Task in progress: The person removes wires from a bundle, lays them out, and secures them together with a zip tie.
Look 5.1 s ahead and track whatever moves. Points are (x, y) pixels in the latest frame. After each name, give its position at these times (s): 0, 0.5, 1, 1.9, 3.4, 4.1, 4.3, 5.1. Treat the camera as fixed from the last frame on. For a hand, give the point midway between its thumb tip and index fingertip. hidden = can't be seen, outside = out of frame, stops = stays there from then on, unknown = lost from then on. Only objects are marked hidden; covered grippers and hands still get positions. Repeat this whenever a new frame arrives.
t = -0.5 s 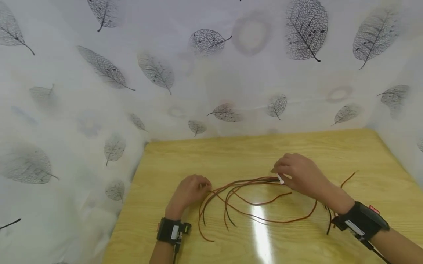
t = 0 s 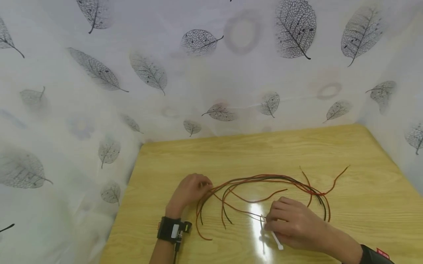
white zip tie: (272, 233) (265, 233) (265, 213) (256, 202) (256, 197) (252, 188) stops
left hand: (211, 187) (209, 187) (219, 186) (259, 210) (257, 205) (253, 187) stops
right hand: (267, 228) (263, 234) (263, 211) (255, 198) (251, 169) (249, 174) (250, 178) (250, 181)

